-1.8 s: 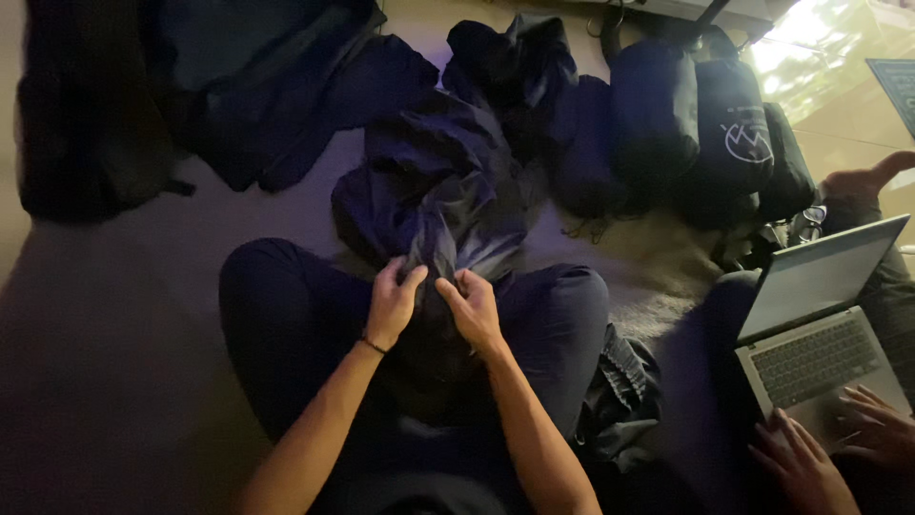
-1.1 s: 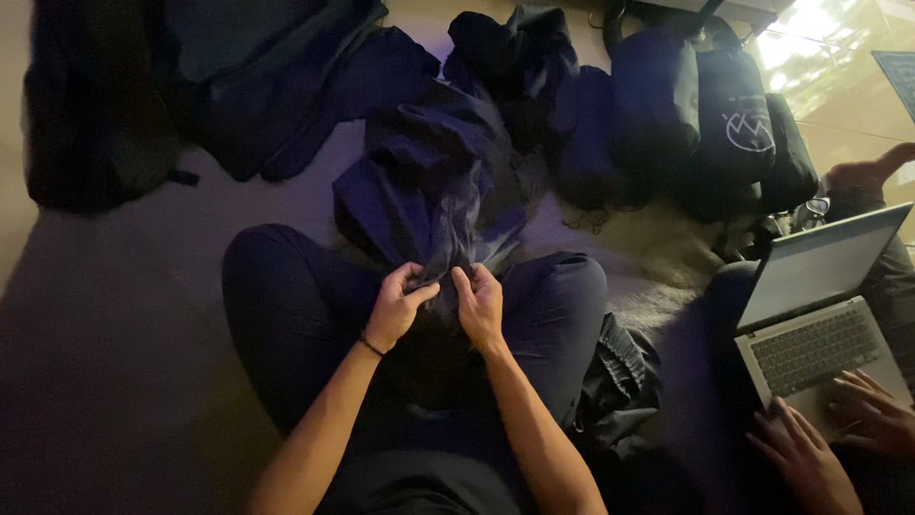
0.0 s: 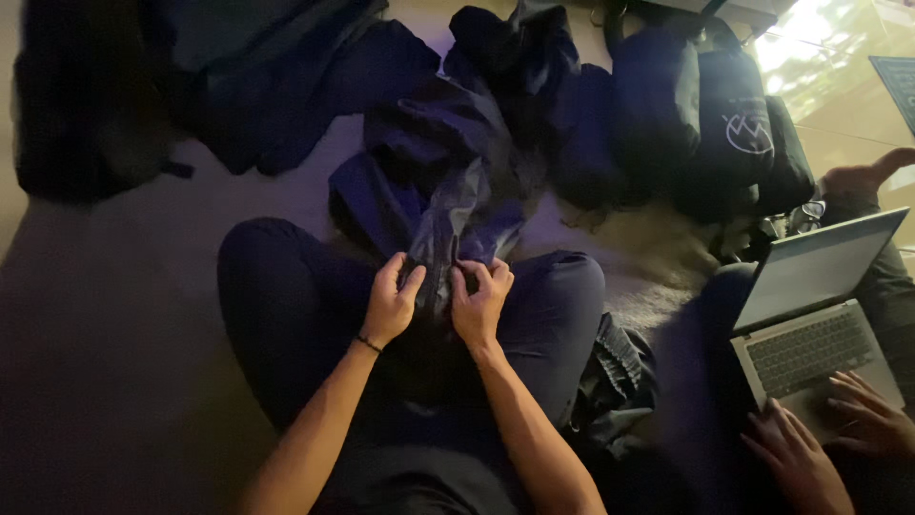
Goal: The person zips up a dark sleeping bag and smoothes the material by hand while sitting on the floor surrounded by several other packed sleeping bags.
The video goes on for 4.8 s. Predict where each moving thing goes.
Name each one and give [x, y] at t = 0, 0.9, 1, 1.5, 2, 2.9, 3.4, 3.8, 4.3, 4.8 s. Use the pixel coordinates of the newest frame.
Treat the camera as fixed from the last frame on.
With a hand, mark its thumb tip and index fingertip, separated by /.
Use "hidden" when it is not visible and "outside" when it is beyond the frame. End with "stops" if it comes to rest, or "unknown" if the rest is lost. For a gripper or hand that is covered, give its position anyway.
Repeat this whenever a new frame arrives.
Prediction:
left hand: [421, 266]/[419, 275] [421, 261]/[419, 266] [418, 261]/[418, 266] [418, 271]/[414, 263] [418, 262]/[415, 269] [412, 266]/[404, 263] [428, 268]/[427, 272] [419, 263]/[414, 266] [438, 286]/[429, 269] [431, 269]/[434, 272]
right hand: [456, 267]/[465, 266] [462, 267]/[458, 276] [450, 269]/[451, 276] [448, 274]/[449, 266] [452, 270]/[453, 279] [475, 262]/[467, 270] [447, 268]/[448, 278] [453, 282]/[461, 280] [439, 279]/[448, 287] [454, 263]/[452, 270]

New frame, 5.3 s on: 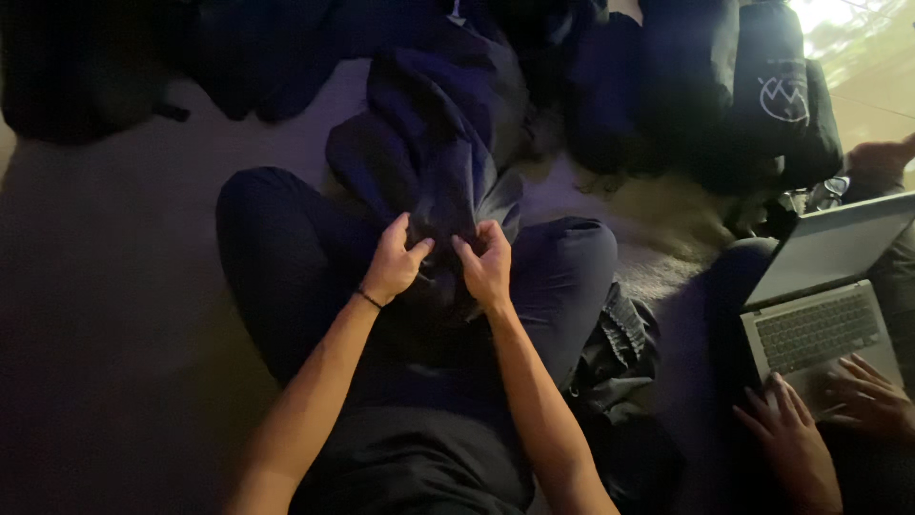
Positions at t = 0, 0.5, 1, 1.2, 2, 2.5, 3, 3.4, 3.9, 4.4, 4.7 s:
left hand: [422, 240]/[425, 228] [416, 245]/[431, 228] [425, 223]/[421, 229] [429, 227]/[415, 230] [418, 216]/[415, 234] [410, 214]/[401, 232] [410, 222]/[396, 221] [436, 224]/[428, 226] [417, 234]/[412, 211] [463, 255]/[410, 210] [449, 264]/[422, 228]
right hand: [455, 238]/[469, 238] [461, 232]/[458, 246] [475, 241]/[468, 234] [474, 248]/[467, 239] [485, 222]/[477, 243] [483, 224]/[488, 238] [476, 222]/[471, 230] [478, 240]/[490, 231] [475, 232]/[467, 243] [467, 227]/[467, 237] [499, 223]/[488, 229]

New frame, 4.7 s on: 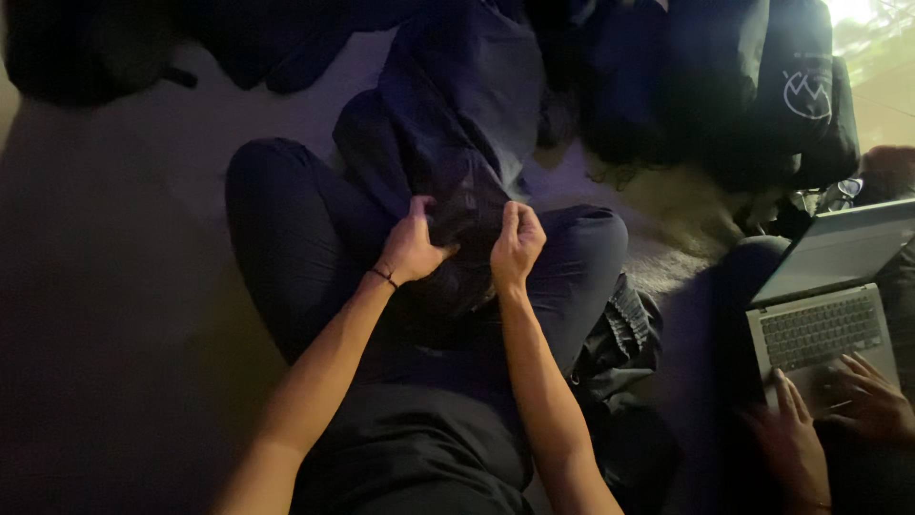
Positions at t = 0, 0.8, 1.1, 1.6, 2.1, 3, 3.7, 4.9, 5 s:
left hand: [460, 246]/[434, 208] [429, 204]/[422, 197] [450, 207]/[437, 205] [449, 217]/[428, 200] [454, 214]/[449, 219] [455, 231]/[459, 201] [465, 232]/[435, 240] [447, 119]/[441, 125] [441, 89]/[435, 92]
right hand: [512, 206]/[501, 211] [457, 221]/[471, 214] [456, 222]/[474, 224] [482, 213]/[487, 224] [498, 204]/[491, 215] [478, 239]/[471, 232] [494, 206]/[484, 224] [462, 227]/[465, 251] [461, 223]/[464, 247]

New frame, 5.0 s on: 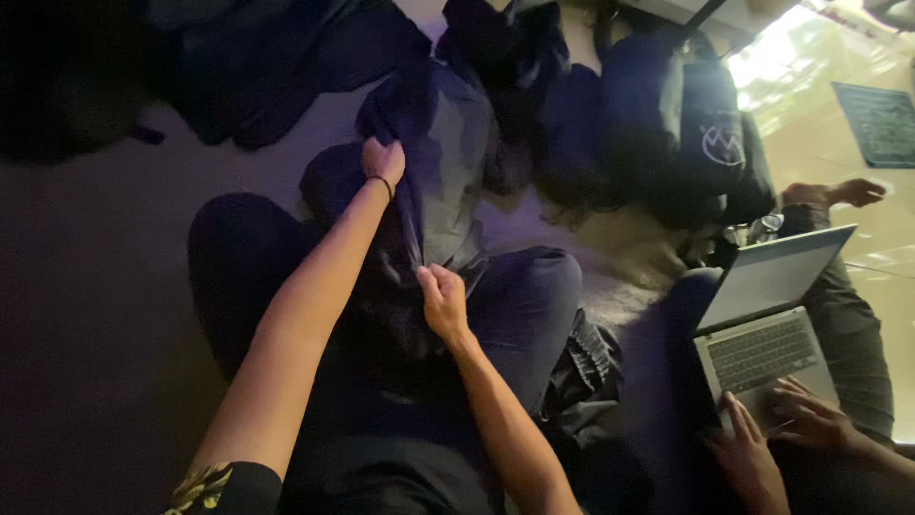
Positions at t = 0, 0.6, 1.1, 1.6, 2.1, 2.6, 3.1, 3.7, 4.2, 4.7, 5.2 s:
left hand: [402, 145]/[396, 147] [473, 221]/[463, 195] [420, 204]/[422, 204] [416, 246]/[385, 225] [413, 249]/[406, 251] [379, 229]/[376, 242] [387, 245]/[379, 232] [406, 240]/[409, 253] [368, 232]/[361, 240] [394, 260]/[378, 245] [432, 283]/[390, 223]
right hand: [423, 268]/[427, 291] [418, 268]/[425, 278] [445, 254]/[453, 275] [441, 255]/[444, 261] [450, 262]/[456, 274] [432, 279]/[442, 288] [468, 252]/[458, 292] [446, 260]/[447, 271] [445, 268]/[451, 267] [466, 268]/[472, 260] [459, 260]/[458, 254]

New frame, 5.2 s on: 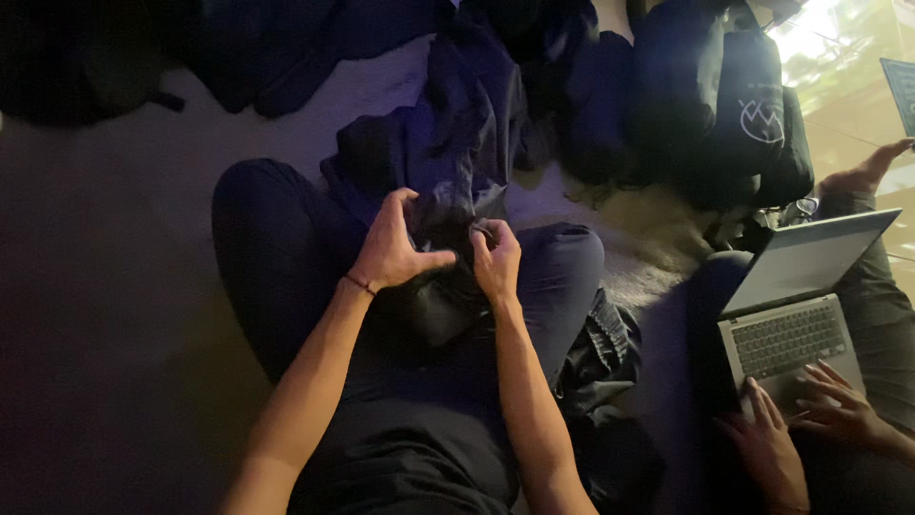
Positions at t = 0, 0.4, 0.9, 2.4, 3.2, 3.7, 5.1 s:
left hand: [454, 255]/[413, 193] [446, 293]/[421, 197] [442, 230]/[405, 215] [433, 248]/[433, 223] [437, 252]/[431, 221] [437, 217]/[434, 214] [411, 199]/[414, 199]
right hand: [480, 234]/[479, 228] [496, 230]/[492, 219] [483, 224]/[476, 230] [474, 227]/[469, 239] [476, 227]/[468, 235] [469, 240]/[474, 254] [476, 228]/[475, 234]

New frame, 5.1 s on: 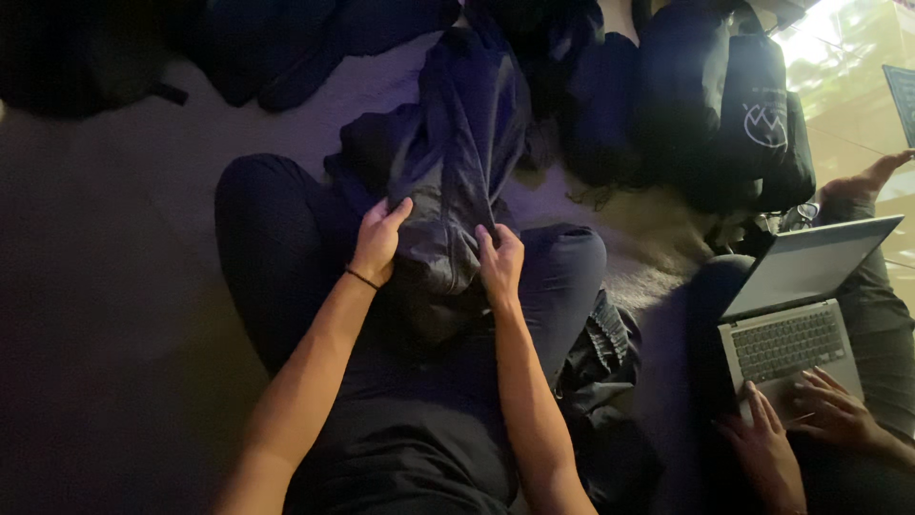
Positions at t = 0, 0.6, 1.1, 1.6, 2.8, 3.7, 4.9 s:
left hand: [415, 197]/[418, 197] [388, 202]/[375, 186] [397, 229]/[403, 201] [412, 203]/[407, 204] [442, 300]/[443, 207] [459, 247]/[455, 249] [418, 207]/[419, 211]
right hand: [479, 226]/[477, 233] [509, 223]/[504, 238] [469, 235]/[468, 228] [512, 228]/[508, 242] [485, 234]/[485, 239] [500, 227]/[488, 253] [485, 224]/[484, 232]

